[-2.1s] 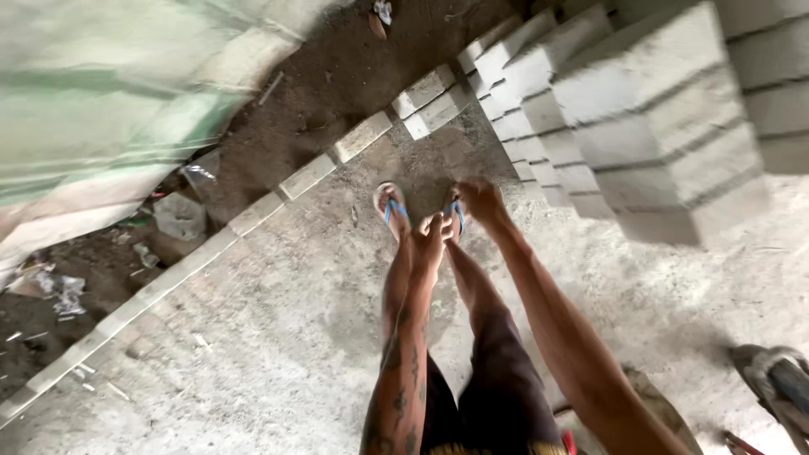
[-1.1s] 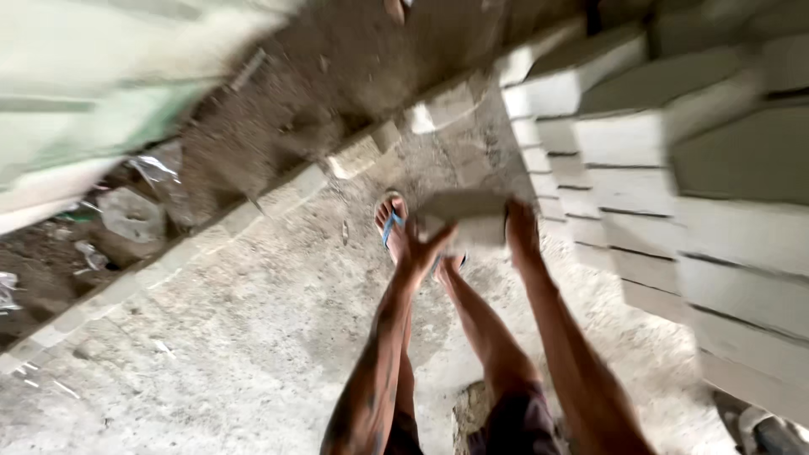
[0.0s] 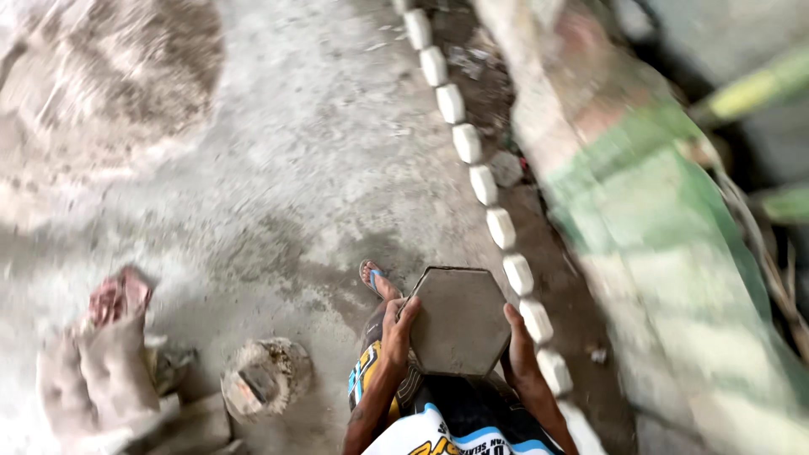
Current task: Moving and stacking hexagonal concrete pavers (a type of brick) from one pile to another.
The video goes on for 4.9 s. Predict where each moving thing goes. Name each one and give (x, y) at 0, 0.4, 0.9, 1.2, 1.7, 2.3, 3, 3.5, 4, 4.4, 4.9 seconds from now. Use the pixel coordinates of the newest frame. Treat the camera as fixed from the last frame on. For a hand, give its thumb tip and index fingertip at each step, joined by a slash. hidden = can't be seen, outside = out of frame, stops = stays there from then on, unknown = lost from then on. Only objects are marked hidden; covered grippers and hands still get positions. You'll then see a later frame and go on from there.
gray hexagonal concrete paver: (458, 321) (325, 241) (208, 154) (68, 82) outside outside outside outside outside outside outside
left hand: (416, 302)/(416, 311) (284, 244)/(293, 255) (166, 170)/(184, 183) (59, 123)/(90, 141) outside outside outside outside outside outside outside
right hand: (508, 309)/(493, 301) (364, 210)/(358, 222) (240, 120)/(263, 136) (57, 43)/(105, 78) outside outside outside outside outside outside outside

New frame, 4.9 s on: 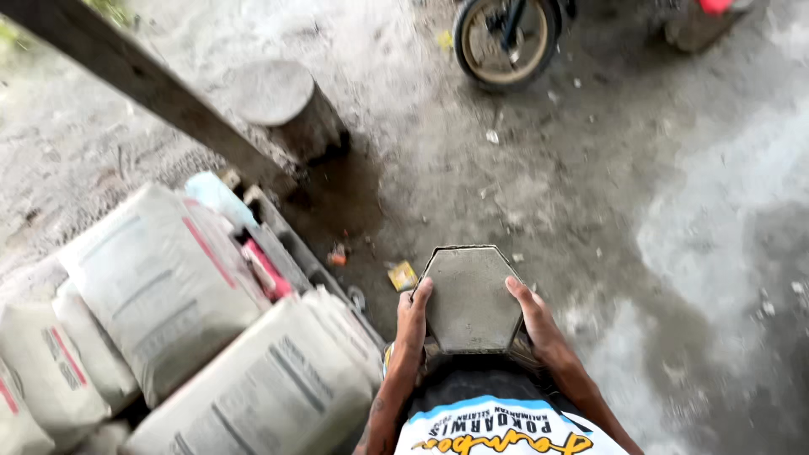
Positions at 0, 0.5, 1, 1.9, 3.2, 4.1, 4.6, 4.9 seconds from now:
gray hexagonal concrete paver: (470, 300) (389, 67) outside outside outside outside outside outside
left hand: (431, 280)/(426, 299) (344, 49)/(351, 74) outside outside outside outside outside outside
right hand: (501, 276)/(493, 281) (404, 12)/(429, 48) outside outside outside outside outside outside

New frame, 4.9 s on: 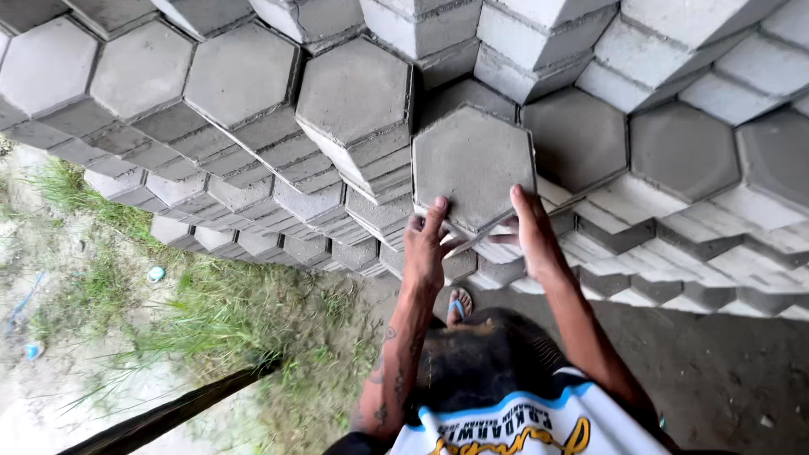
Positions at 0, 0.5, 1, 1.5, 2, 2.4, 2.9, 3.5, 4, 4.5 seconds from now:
gray hexagonal concrete paver: (473, 171) (466, 155) (467, 119) (469, 104) (469, 102) (470, 104) (470, 104) hidden hidden hidden
left hand: (443, 197)/(441, 209) (447, 217)/(419, 175) (455, 175)/(478, 151) (457, 148)/(475, 132) (473, 161)/(478, 137) (478, 256)/(490, 233) (514, 355)/(548, 330) outside outside outside
right hand: (514, 186)/(510, 191) (511, 175)/(497, 155) (511, 138)/(492, 137) (509, 129)/(494, 133) (532, 114)/(520, 111) (516, 240)/(513, 231) (573, 318)/(539, 316) outside outside outside

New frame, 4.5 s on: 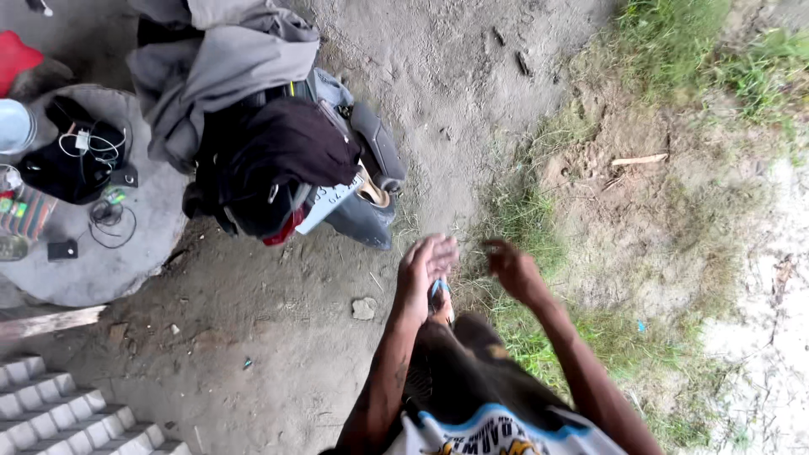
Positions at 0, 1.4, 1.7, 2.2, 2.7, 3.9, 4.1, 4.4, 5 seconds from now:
left hand: (430, 238)/(442, 235) outside outside outside outside outside outside outside outside
right hand: (483, 260)/(477, 247) outside outside outside outside outside outside outside outside

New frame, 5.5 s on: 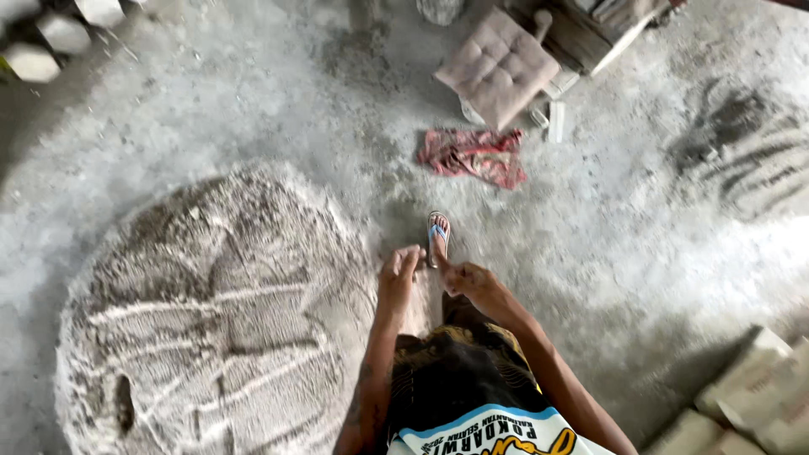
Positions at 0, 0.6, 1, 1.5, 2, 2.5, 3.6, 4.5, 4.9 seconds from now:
left hand: (417, 249)/(419, 245) outside/(356, 4) outside outside outside outside outside outside outside
right hand: (443, 275)/(449, 287) outside outside outside outside outside outside outside outside

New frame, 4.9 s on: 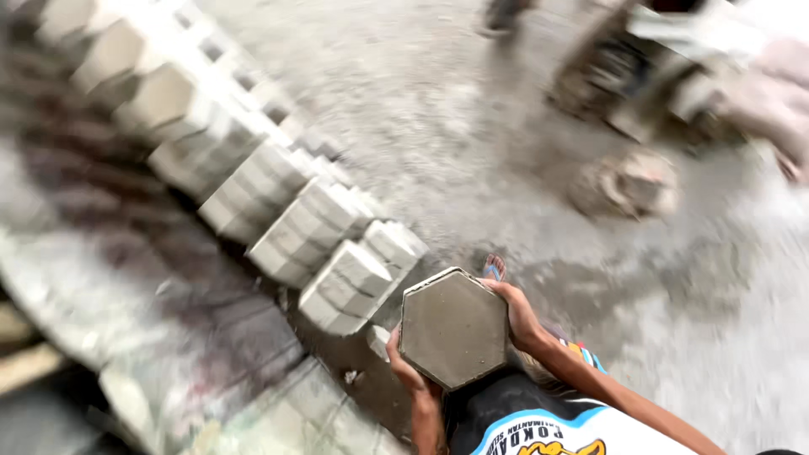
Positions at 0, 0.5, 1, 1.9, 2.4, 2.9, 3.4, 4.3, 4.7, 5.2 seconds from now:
gray hexagonal concrete paver: (454, 329) (741, 375) outside outside outside outside outside outside outside outside
left hand: (396, 330)/(410, 320) (716, 318)/(725, 322) outside outside outside outside outside outside outside outside
right hand: (491, 285)/(469, 284) outside/(774, 377) outside outside outside outside outside outside outside outside

